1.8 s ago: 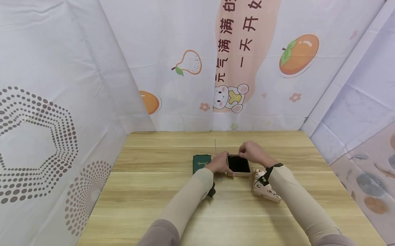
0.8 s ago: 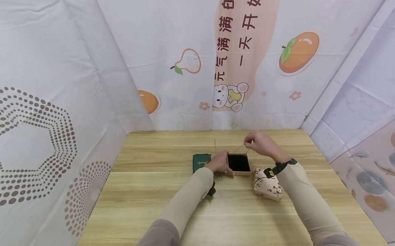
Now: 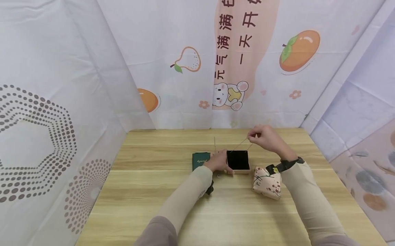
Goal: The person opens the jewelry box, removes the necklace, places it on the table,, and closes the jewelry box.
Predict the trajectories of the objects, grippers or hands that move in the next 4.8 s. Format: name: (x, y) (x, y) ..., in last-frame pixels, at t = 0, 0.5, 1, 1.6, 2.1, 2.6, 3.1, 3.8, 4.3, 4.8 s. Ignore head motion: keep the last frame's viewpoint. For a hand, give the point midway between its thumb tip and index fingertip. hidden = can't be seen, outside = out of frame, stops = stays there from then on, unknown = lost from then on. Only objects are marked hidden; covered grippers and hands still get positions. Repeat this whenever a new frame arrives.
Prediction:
left hand: (231, 162) (230, 161) (230, 159) (230, 158) (229, 156) (229, 157) (231, 156) (233, 156) (234, 153) (235, 157)
right hand: (248, 139) (248, 139) (247, 138) (246, 139) (246, 139) (246, 139) (247, 137) (249, 133) (250, 133) (253, 130)

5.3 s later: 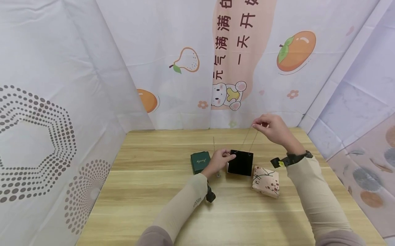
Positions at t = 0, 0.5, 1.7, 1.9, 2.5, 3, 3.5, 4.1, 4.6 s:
thin chain necklace: (251, 138) (254, 140) (257, 132) (257, 132) (257, 128) (257, 133) stops
black foam insert: (241, 163) (240, 163) (240, 161) (239, 161) (236, 164) (234, 160) (233, 158) stops
left hand: (234, 157) (233, 158) (232, 153) (231, 152) (229, 155) (227, 153) (225, 151) stops
right hand: (253, 126) (255, 124) (262, 108) (264, 106) (269, 99) (266, 104) (264, 105) (262, 110) (261, 110)

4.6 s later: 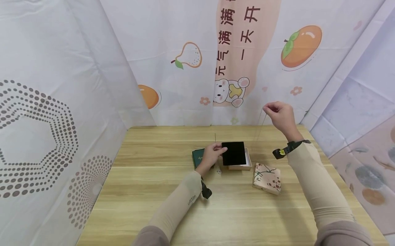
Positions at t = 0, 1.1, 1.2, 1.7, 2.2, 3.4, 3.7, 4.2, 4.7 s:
thin chain necklace: (258, 130) (259, 124) (257, 127) (252, 139) (251, 143) stops
right hand: (265, 107) (265, 111) (263, 116) (256, 142) (254, 153) (253, 163) (253, 164) (253, 164) (253, 160)

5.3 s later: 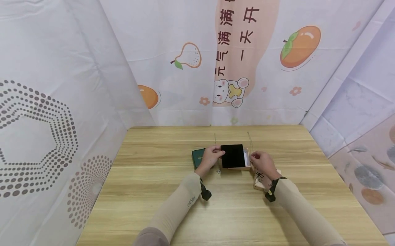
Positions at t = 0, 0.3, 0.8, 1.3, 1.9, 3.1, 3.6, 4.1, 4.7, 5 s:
right hand: (251, 158) (250, 158) (250, 157) (249, 156) (246, 154) stops

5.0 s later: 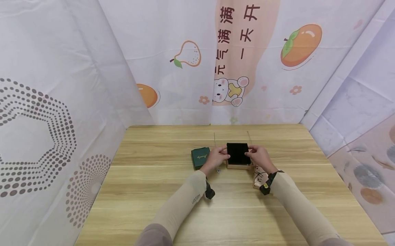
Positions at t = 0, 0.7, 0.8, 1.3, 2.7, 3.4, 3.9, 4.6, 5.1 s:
left hand: (228, 152) (229, 153) (229, 154) (230, 152) (231, 160) stops
right hand: (246, 151) (247, 152) (247, 153) (246, 153) (243, 160) (242, 161) stops

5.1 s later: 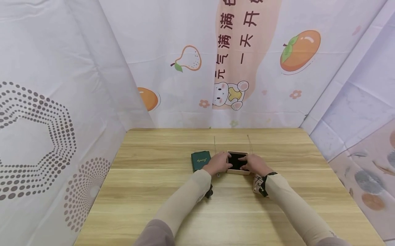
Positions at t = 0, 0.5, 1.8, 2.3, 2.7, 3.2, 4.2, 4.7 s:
right hand: (239, 165) (239, 165) (239, 166) (239, 166) (239, 166) (240, 166) (250, 167) (256, 174)

